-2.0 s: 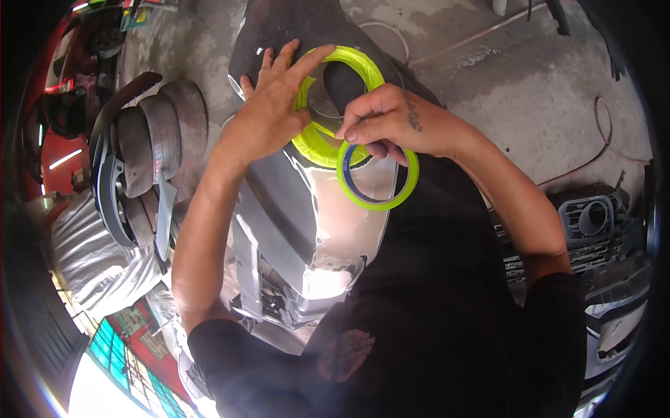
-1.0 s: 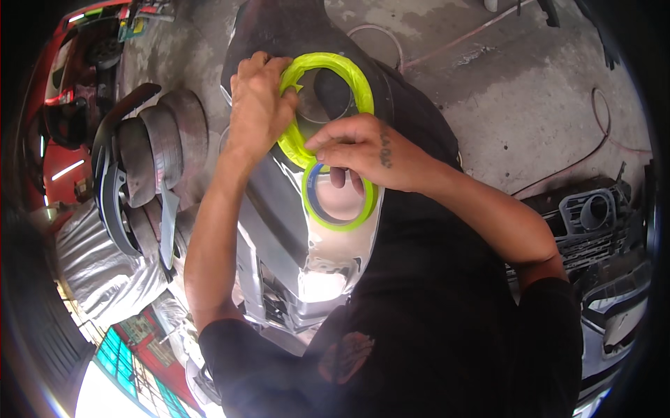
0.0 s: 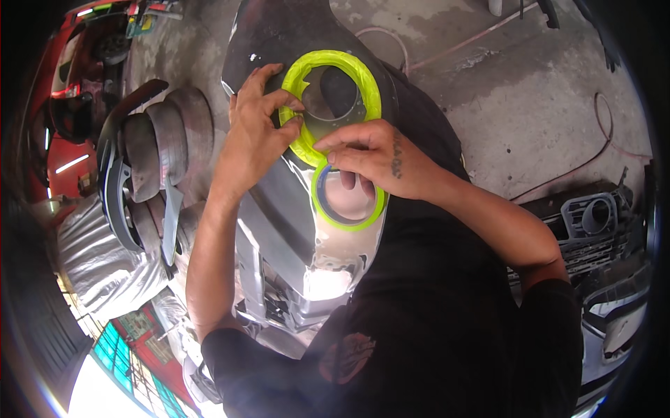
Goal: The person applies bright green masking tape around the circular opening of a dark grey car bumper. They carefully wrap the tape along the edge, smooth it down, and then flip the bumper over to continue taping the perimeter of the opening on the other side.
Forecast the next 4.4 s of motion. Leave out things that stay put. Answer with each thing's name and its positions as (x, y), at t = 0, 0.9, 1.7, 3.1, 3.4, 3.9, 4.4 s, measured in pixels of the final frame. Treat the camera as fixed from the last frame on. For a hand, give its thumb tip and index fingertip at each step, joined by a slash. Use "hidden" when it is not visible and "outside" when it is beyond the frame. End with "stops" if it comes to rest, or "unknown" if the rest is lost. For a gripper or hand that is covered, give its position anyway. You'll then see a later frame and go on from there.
roll of bright green masking tape: (349, 193) (350, 191) (357, 196) (407, 128) (410, 133) (398, 163) (392, 148)
left hand: (291, 121)/(293, 99) (291, 76)/(289, 48) (291, 142)/(306, 131) (297, 122)/(295, 81) (306, 115)/(298, 77) (387, 212)/(389, 186) (385, 205)/(388, 178)
right hand: (331, 156)/(318, 151) (331, 156)/(317, 150) (344, 161)/(324, 153) (419, 137)/(392, 107) (426, 145)/(398, 106) (419, 136)/(388, 98) (407, 112)/(390, 95)

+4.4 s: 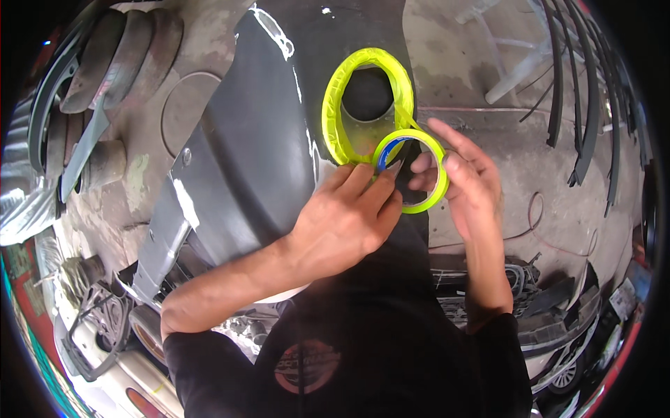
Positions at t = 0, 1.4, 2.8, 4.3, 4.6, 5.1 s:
roll of bright green masking tape: (409, 171) (427, 157) (424, 161) (430, 161) (424, 173) (419, 175)
left hand: (373, 218)/(391, 195) (388, 90)/(393, 86) (385, 102)/(385, 100) (396, 104)/(385, 98) (379, 107)/(382, 100) (375, 108)/(381, 96)
right hand: (447, 151)/(424, 127) (417, 158)/(418, 131) (418, 165)/(417, 136) (422, 163)/(426, 132) (416, 179)/(421, 148) (411, 174)/(417, 145)

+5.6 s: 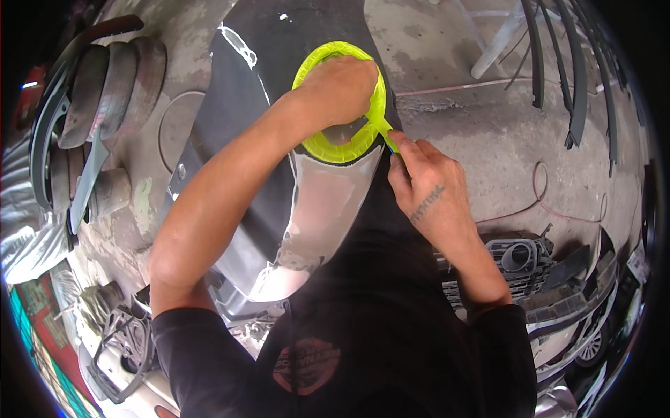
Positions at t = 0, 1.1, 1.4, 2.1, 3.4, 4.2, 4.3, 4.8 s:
roll of bright green masking tape: (399, 155) (415, 182) (409, 156) (397, 171) (396, 194) (408, 165) (405, 161) (394, 181)
left hand: (356, 96)/(354, 90) (380, 107)/(354, 96) (384, 109)/(368, 107) (353, 96)/(357, 91) (373, 121)/(350, 105) (382, 120)/(366, 124) (379, 114)/(367, 117) (338, 111)/(347, 96)
right hand: (396, 163)/(396, 137) (414, 169)/(414, 143) (407, 154)/(408, 125) (392, 167)/(392, 145) (394, 174)/(389, 159) (408, 167)/(411, 130) (404, 164)/(409, 124) (394, 179)/(390, 153)

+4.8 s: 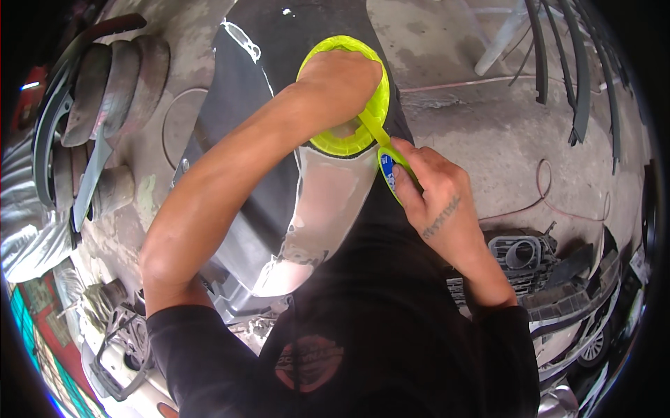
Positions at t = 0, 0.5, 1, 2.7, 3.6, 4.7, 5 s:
roll of bright green masking tape: (399, 175) (397, 176) (399, 192) (395, 185) (394, 195) (391, 208) (404, 206)
left hand: (343, 105)/(351, 91) (340, 107)/(347, 93) (343, 108)/(345, 95) (344, 94)/(347, 87) (333, 114)/(337, 106) (372, 131)/(363, 119) (375, 126)/(370, 116)
right hand: (399, 173)/(395, 146) (396, 170)/(392, 145) (397, 174)/(389, 158) (395, 175)/(391, 147) (395, 179)/(388, 157) (387, 189)/(378, 174) (408, 187)/(393, 168)

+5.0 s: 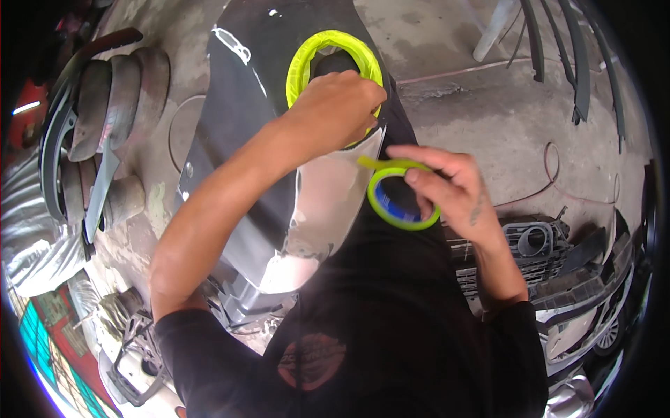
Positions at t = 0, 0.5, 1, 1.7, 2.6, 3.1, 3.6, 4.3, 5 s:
roll of bright green masking tape: (404, 195) (354, 159) (317, 158) (299, 114) (300, 114) (266, 115) (252, 121) (243, 155) (228, 153)
left hand: (370, 118)/(365, 108) (333, 202)/(347, 178) (289, 192)/(302, 173) (288, 152)/(313, 116) (296, 158)/(316, 120) (284, 154)/(273, 122) (278, 140)/(264, 134) (272, 163)/(263, 167) (241, 162)/(232, 164)
right hand: (407, 175)/(390, 157) (397, 123)/(366, 102) (336, 101)/(324, 100) (304, 76)/(299, 76) (301, 82)/(298, 79) (296, 81)/(297, 81) (289, 85)/(302, 83) (287, 86)/(302, 84) (310, 113)/(297, 94)

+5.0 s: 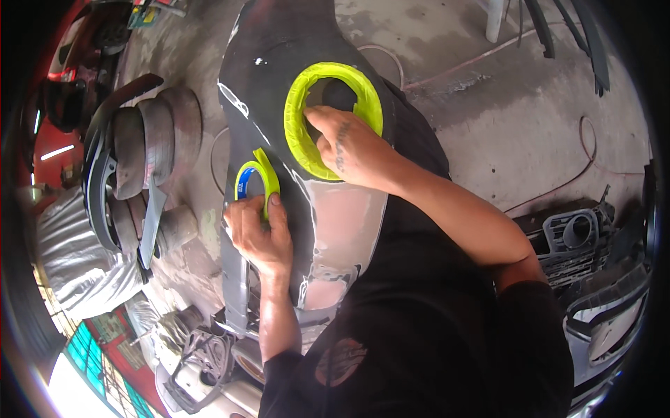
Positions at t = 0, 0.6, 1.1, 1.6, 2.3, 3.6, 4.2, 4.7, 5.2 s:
roll of bright green masking tape: (256, 191) (251, 188) (259, 186) (269, 182) (281, 171) (273, 185) (273, 196) (271, 203) (267, 203)
left hand: (269, 198)/(262, 201) (267, 197)/(259, 199) (276, 195)/(268, 197) (295, 205)/(279, 201) (311, 193)/(301, 179) (309, 191)/(293, 193) (306, 200)/(300, 203) (299, 208)/(290, 213) (301, 213)/(288, 213)
right hand: (327, 141)/(310, 124) (322, 111)/(303, 95) (309, 99)/(310, 87) (293, 142)/(290, 130) (318, 109)/(322, 109) (312, 136)/(314, 132) (303, 136)/(319, 130) (330, 139)/(315, 124) (331, 126)/(314, 107)

